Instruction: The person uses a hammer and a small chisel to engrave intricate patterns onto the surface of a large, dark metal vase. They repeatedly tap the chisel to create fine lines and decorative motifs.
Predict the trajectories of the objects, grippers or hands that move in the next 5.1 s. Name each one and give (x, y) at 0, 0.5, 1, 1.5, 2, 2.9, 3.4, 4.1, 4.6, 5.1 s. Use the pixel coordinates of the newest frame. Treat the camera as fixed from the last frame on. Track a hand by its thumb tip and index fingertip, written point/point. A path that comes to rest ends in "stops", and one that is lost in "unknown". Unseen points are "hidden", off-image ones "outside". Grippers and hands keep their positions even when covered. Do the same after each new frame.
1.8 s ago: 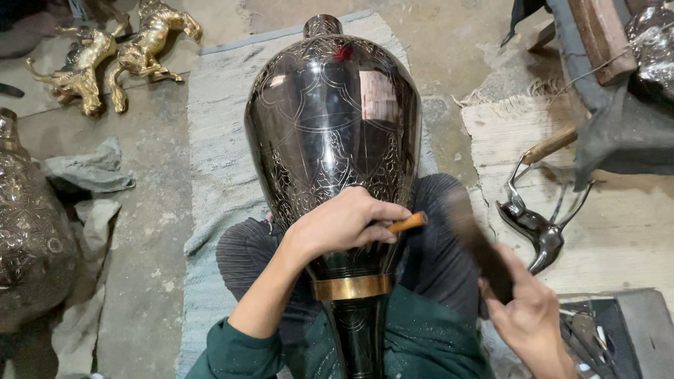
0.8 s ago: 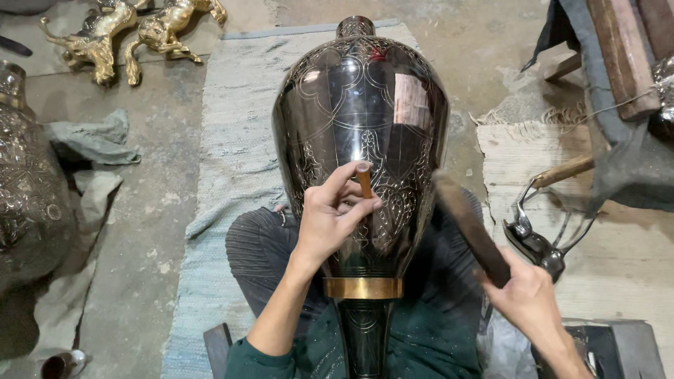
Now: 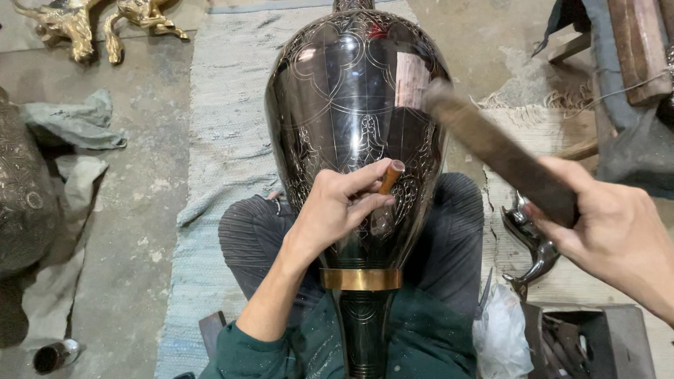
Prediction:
small orange-handled chisel: (389, 181) (392, 194) (403, 203) (404, 210) (369, 186) (361, 198) (355, 208) (360, 205) (362, 206) (371, 199)
flat dark wooden mallet stick: (514, 164) (503, 219) (518, 226) (565, 227) (485, 213) (456, 149) (454, 172) (471, 157) (456, 176) (483, 214)
left hand: (390, 201)/(392, 160) (392, 215)/(404, 174) (395, 220)/(415, 183) (392, 226)/(417, 198) (377, 203)/(371, 166) (373, 208)/(360, 182) (370, 211)/(352, 192) (371, 211)/(361, 189) (372, 214)/(358, 191) (375, 215)/(375, 183)
right hand: (527, 211)/(536, 158) (543, 253)/(529, 206) (534, 258)/(540, 219) (530, 258)/(551, 243) (524, 247)/(513, 204) (528, 175)/(508, 127) (545, 197)/(519, 148) (539, 191)/(529, 145) (542, 192)/(522, 148) (525, 249)/(514, 203)

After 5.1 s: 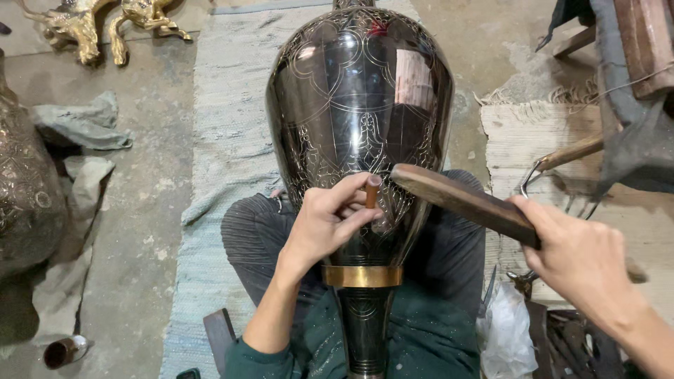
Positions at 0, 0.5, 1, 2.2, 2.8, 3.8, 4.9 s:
small orange-handled chisel: (372, 195) (385, 199) (393, 199) (352, 207) hidden (367, 195) (408, 205)
flat dark wooden mallet stick: (484, 211) (484, 212) (497, 218) (468, 169) (423, 215) (485, 188) (502, 240)
left hand: (375, 211)/(375, 178) (386, 214)/(396, 180) (387, 215)/(403, 179) (366, 209)/(349, 187) (356, 222)/(352, 215) (378, 207)/(364, 175) (401, 222)/(417, 186)
right hand: (525, 245)/(515, 199) (533, 235)/(523, 201) (535, 253)/(528, 215) (548, 194)/(520, 141) (523, 190)/(476, 157) (548, 222)/(527, 173) (533, 290)/(534, 238)

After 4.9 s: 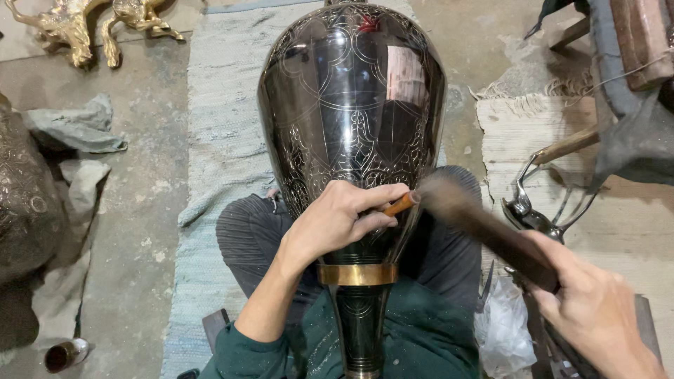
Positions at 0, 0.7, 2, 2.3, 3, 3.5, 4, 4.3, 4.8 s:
small orange-handled chisel: (399, 205) (383, 208) (404, 229) (407, 243) (413, 240) (404, 225) (371, 211) (372, 205) (374, 195)
flat dark wooden mallet stick: (497, 236) (482, 252) (525, 273) (471, 291) (481, 294) (548, 266) (470, 213) (449, 211) (484, 202)
left hand: (393, 222)/(408, 185) (382, 225)/(393, 188) (393, 239)/(424, 217) (387, 254)/(423, 235) (394, 251)/(428, 235) (391, 235)/(418, 212) (375, 225)/(374, 201) (360, 220)/(354, 205) (379, 214)/(377, 179)
right hand: (529, 286)/(530, 234) (506, 288)/(507, 251) (509, 291)/(537, 262) (477, 318)/(491, 288) (477, 294)/(500, 281) (502, 278)/(519, 267) (545, 256)/(521, 200) (554, 245)/(499, 179) (540, 242)/(521, 190)

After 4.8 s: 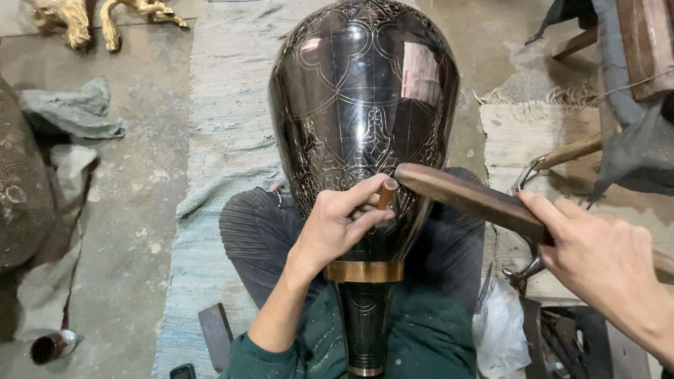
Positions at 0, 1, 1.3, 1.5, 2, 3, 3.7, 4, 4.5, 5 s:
small orange-handled chisel: (385, 196) (388, 202) (383, 202) (376, 209) (379, 209) (385, 210) (423, 230) (424, 225) (406, 201) (392, 201)
flat dark wooden mallet stick: (490, 207) (512, 204) (496, 183) (486, 179) (462, 214) (509, 209) (479, 278) (510, 272) (495, 268) (495, 219)
left hand: (389, 216)/(390, 181) (389, 219)/(392, 185) (386, 219)/(385, 190) (383, 222)/(375, 198) (372, 224)/(366, 217) (392, 224)/(389, 198) (409, 242)/(437, 222) (410, 239)/(439, 219) (401, 218)/(418, 186) (393, 218)/(398, 188)
right hand: (543, 249)/(527, 197) (540, 242)/(540, 191) (545, 228)/(539, 176) (541, 212)/(534, 156) (580, 222)/(513, 176) (542, 254)/(542, 205) (480, 310)/(499, 278) (477, 299)/(498, 286) (488, 299)/(509, 271) (543, 253)/(536, 214)

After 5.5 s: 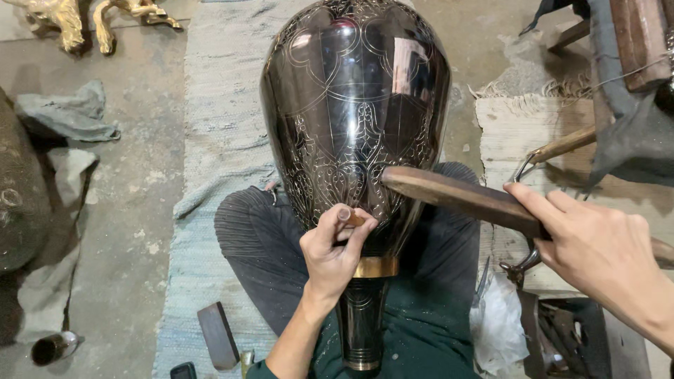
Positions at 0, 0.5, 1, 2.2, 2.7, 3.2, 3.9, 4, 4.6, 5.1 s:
small orange-handled chisel: (354, 219) (370, 212) (399, 217) (388, 209) (388, 216) hidden hidden hidden (369, 209) (397, 208)
flat dark wooden mallet stick: (484, 205) (471, 207) (496, 236) (526, 208) (487, 227) (453, 215) (437, 220) (430, 215) (489, 213) (500, 216)
left hand: (369, 220)/(351, 208) (378, 224)/(369, 214) (394, 232)/(406, 205) (386, 226)/(397, 196) (386, 230)/(398, 204) (364, 225)/(358, 215) (364, 230)/(357, 232) (365, 233)/(359, 230) (378, 222)/(374, 197) (392, 225)/(406, 198)
right hand: (537, 235)/(511, 184) (539, 240)/(516, 178) (537, 263)/(531, 224) (517, 251)/(530, 209) (547, 266)/(527, 217) (553, 242)/(504, 179) (542, 248)/(485, 181) (535, 244)/(497, 179) (537, 246)/(518, 195) (532, 255)/(524, 210)

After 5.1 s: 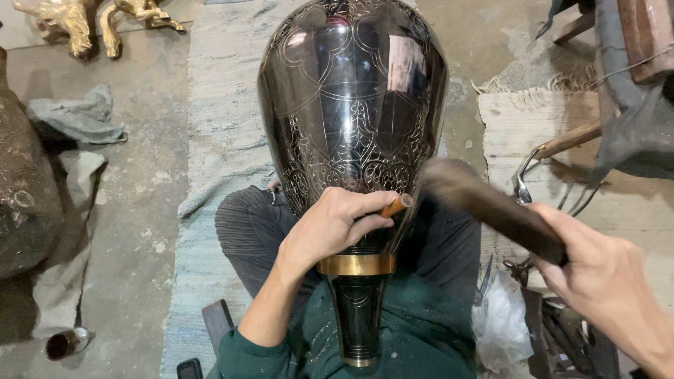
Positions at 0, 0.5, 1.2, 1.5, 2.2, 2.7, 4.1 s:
small orange-handled chisel: (395, 207) hidden hidden hidden (415, 226) (279, 182) (400, 178)
flat dark wooden mallet stick: (502, 215) (456, 222) (435, 233) (446, 217) (483, 262) (516, 243) (507, 200)
left hand: (391, 224)/(404, 198) (369, 224)/(362, 216) (362, 233)/(359, 224) (366, 224)/(365, 217) (401, 240)/(423, 223) (300, 194)/(290, 177) (392, 197)/(407, 163)
right hand: (536, 255)/(527, 209) (561, 224)/(511, 188) (537, 232)/(483, 182) (555, 242)/(507, 176) (497, 302)/(509, 265) (468, 272)/(484, 258) (543, 238)/(548, 196)

